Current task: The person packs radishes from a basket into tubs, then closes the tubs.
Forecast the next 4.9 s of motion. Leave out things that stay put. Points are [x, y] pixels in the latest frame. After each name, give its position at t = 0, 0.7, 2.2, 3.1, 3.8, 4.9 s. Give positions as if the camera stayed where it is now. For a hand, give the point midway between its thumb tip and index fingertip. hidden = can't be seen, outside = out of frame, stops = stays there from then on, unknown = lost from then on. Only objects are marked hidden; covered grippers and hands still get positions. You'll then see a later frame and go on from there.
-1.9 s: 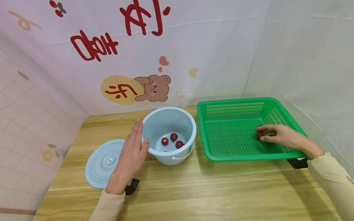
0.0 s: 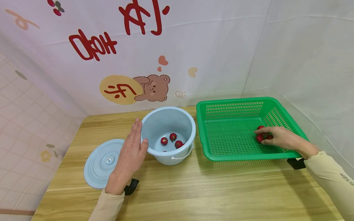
small red radish: [259, 138] [260, 140] [266, 133] [252, 133] [228, 126] [191, 126]
right hand: [259, 139] [260, 143] [268, 134] [257, 135] [231, 130] [193, 129]

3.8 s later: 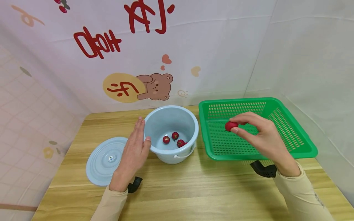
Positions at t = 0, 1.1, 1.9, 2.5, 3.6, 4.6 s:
small red radish: [231, 126] [195, 125] [182, 131] [168, 133] stops
right hand: [234, 130] [196, 128] [180, 134] [184, 133] [240, 121] [255, 114]

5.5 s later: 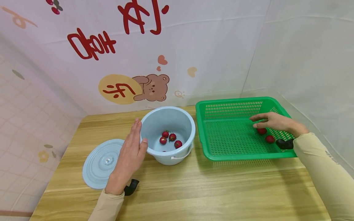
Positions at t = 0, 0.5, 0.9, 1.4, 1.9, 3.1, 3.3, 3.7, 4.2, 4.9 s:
large red radish: [261, 130] [260, 130] [257, 130] [258, 131] [256, 128] [259, 115] [259, 114] [255, 113] [245, 114] [221, 118]
right hand: [253, 123] [255, 125] [255, 128] [256, 130] [256, 128] [261, 115] [261, 114] [257, 112] [248, 113] [224, 119]

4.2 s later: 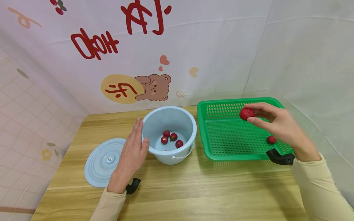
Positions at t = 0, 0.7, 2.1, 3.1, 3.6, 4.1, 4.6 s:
large red radish: [247, 114] [223, 118] [185, 126] [175, 133] [172, 144] stops
right hand: [250, 114] [225, 120] [184, 128] [172, 136] [175, 137] [190, 138] [210, 137]

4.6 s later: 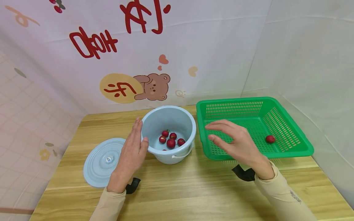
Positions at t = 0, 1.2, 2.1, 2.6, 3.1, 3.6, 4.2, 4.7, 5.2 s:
right hand: [209, 135] [254, 131] [263, 134] [263, 136] [262, 140] [263, 139] [261, 138] [261, 142] [262, 146]

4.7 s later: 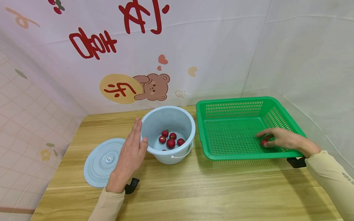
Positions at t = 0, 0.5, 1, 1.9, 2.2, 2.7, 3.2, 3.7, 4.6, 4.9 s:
small red radish: [264, 143] [265, 143] [266, 137] [259, 130] [253, 127] [241, 123] [223, 120] [199, 121] [180, 129] [176, 135]
right hand: [261, 142] [262, 146] [265, 139] [261, 130] [256, 127] [243, 124] [225, 121] [200, 122] [179, 131] [180, 130]

